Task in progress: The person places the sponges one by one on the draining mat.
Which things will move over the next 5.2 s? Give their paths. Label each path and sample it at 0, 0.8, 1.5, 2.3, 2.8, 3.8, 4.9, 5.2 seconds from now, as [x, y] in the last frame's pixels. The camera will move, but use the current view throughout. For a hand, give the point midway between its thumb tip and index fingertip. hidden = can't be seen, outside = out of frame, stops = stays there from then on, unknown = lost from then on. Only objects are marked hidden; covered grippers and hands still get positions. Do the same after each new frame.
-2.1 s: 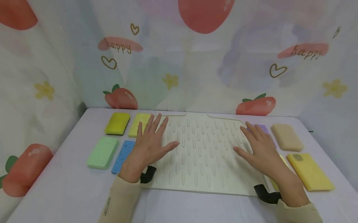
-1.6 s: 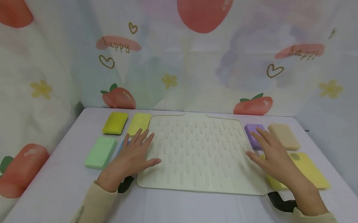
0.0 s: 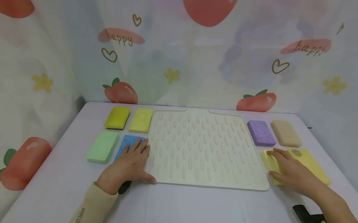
pale yellow sponge: [277, 167] [277, 165] [257, 155] [234, 153] [219, 153] [187, 158] [166, 159] [166, 159]
right hand: [273, 162] [272, 157] [253, 148] [232, 147] [218, 147] [189, 153] [165, 157] [169, 160]

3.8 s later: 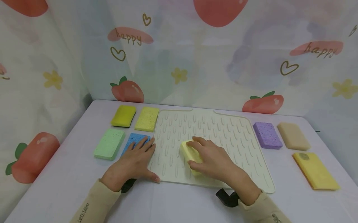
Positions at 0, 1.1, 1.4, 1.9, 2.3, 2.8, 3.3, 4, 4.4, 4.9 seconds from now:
pale yellow sponge: [194, 157] [171, 158] [172, 158] [170, 156] [165, 156] stops
right hand: [195, 152] [170, 156] [174, 159] [172, 158] [168, 159] [169, 159] [169, 159] [188, 152] [208, 149] [229, 145]

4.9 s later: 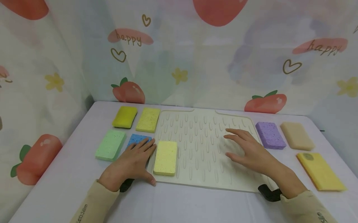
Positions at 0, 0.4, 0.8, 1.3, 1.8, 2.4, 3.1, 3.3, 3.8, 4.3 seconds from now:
purple sponge: [271, 135] [271, 135] [271, 135] [271, 135] [270, 135] [269, 134] [270, 133] [270, 132] [264, 132] [256, 136]
right hand: [231, 146] [249, 143] [262, 138] [267, 134] [268, 135] [268, 135] [270, 133] [270, 132] [264, 133] [253, 139]

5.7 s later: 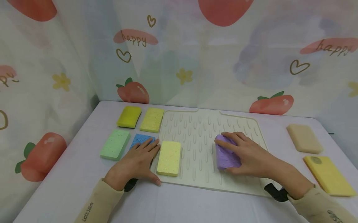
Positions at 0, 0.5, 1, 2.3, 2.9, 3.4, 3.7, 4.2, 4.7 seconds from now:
purple sponge: [228, 152] [216, 155] [206, 157] [197, 160] stops
right hand: [226, 155] [213, 158] [204, 159] [196, 161] [215, 152] [233, 150] [243, 150] [263, 153] [280, 156]

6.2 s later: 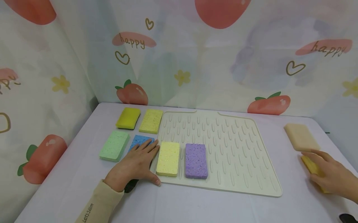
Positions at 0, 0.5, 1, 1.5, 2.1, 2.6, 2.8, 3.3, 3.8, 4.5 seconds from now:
golden yellow sponge with gray spot: [326, 174] [322, 175] [319, 174] [314, 171] [302, 165] [291, 161] [287, 159] [274, 157] [261, 157] [246, 159]
right hand: [311, 163] [303, 167] [308, 170] [305, 170] [292, 165] [282, 162] [279, 161] [266, 159] [254, 158] [239, 160]

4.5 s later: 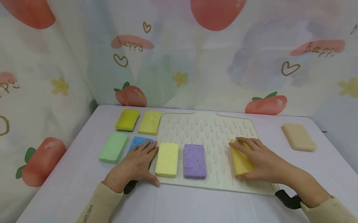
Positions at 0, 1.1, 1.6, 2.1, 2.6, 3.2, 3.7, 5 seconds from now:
golden yellow sponge with gray spot: [244, 158] [230, 160] [226, 161] stops
right hand: [237, 159] [225, 160] [222, 161] [222, 161] [236, 149] [271, 139] [285, 138] [292, 135]

